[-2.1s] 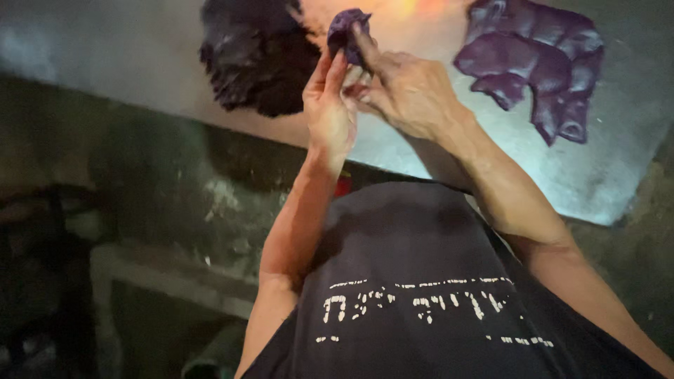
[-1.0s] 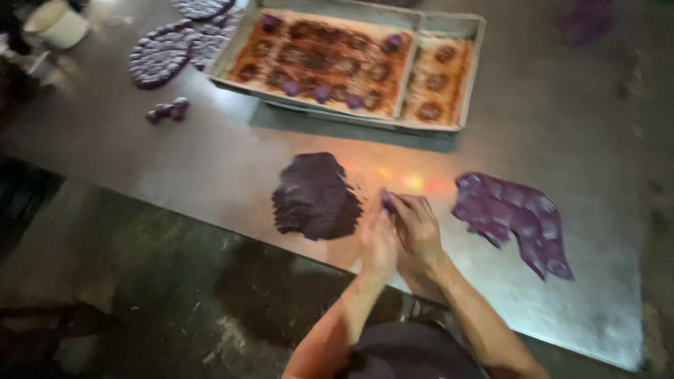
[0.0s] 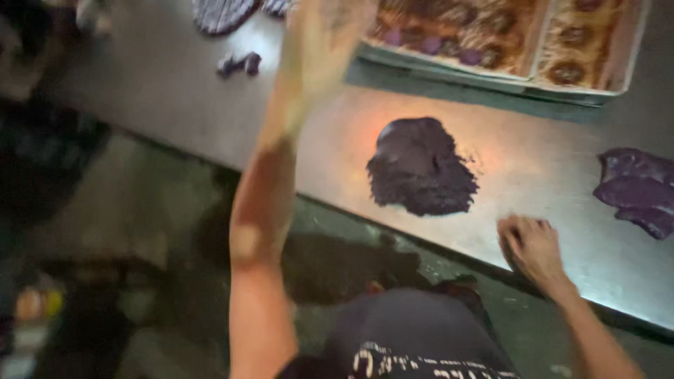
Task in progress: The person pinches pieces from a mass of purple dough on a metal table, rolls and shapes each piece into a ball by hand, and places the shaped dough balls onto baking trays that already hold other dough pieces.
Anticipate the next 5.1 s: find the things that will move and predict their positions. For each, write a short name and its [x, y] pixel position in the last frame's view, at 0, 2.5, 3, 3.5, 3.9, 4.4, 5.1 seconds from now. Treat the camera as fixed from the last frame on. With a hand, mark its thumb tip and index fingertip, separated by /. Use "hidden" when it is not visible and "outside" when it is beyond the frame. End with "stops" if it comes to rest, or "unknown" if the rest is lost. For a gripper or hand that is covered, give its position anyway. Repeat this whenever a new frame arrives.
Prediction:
small purple dough piece: hidden hidden hidden hidden [546, 234] [516, 243] [530, 254]
right hand: [511, 229]/[512, 220] [575, 265]/[609, 259] [569, 273]/[600, 266] [610, 235]/[642, 233] [566, 247]/[557, 236] [648, 233]/[609, 222] [473, 197]/[459, 180]

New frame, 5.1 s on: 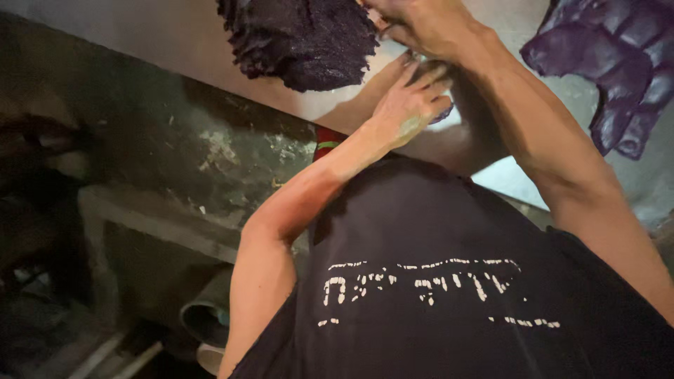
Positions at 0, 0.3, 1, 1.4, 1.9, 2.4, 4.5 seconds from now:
small purple dough piece: [442, 111] [416, 101] [412, 22] [440, 20] [479, 63] hidden hidden
left hand: [435, 112]/[451, 94] [404, 108]/[412, 89] [370, 43]/[390, 23] [428, 40]/[431, 4] [456, 68]/[464, 17] [430, 139]/[463, 85] [375, 122]/[382, 102]
right hand: [383, 36]/[367, 7] [367, 35]/[358, 14] [391, 91]/[415, 18] [424, 140]/[433, 109] [465, 86]/[471, 82] [458, 133]/[455, 122] unknown

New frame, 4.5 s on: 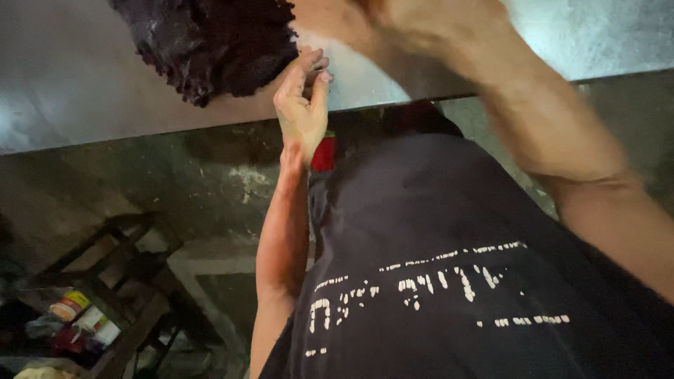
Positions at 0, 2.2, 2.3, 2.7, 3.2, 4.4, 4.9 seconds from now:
small purple dough piece: hidden hidden hidden hidden hidden outside [410, 11]

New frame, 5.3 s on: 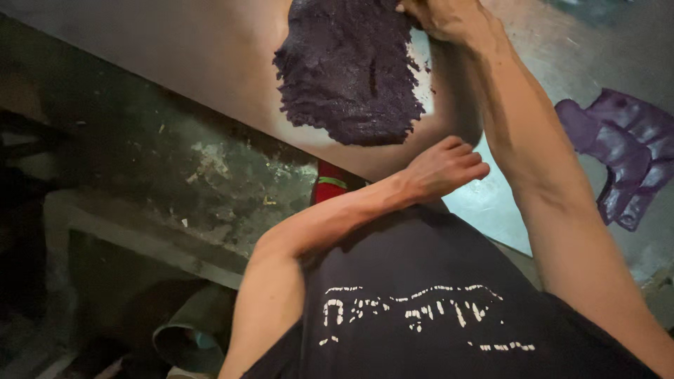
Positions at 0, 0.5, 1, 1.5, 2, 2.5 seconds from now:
small purple dough piece: [455, 125] [431, 89] [525, 99] [566, 143] [530, 101] hidden
left hand: [472, 171]/[482, 161] [402, 92]/[428, 81] [513, 103]/[526, 70] [554, 149]/[564, 114] [513, 111]/[512, 103] [444, 169]/[457, 156]

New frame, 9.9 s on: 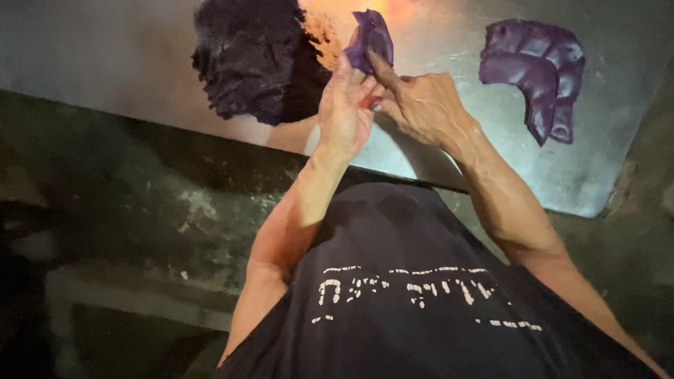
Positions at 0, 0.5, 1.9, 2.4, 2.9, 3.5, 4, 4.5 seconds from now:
small purple dough piece: [371, 42] [409, 60] hidden hidden hidden [411, 51] hidden hidden
left hand: [341, 61]/[365, 41] [399, 73]/[399, 41] [346, 116]/[338, 75] [327, 124]/[324, 89] [346, 126]/[347, 105] [406, 54]/[410, 43] outside unknown
right hand: [374, 103]/[371, 50] [421, 84]/[429, 45] [391, 109]/[392, 101] [384, 110]/[384, 101] [355, 112]/[355, 89] [470, 104]/[497, 80] [477, 125]/[499, 107] [452, 117]/[475, 100]

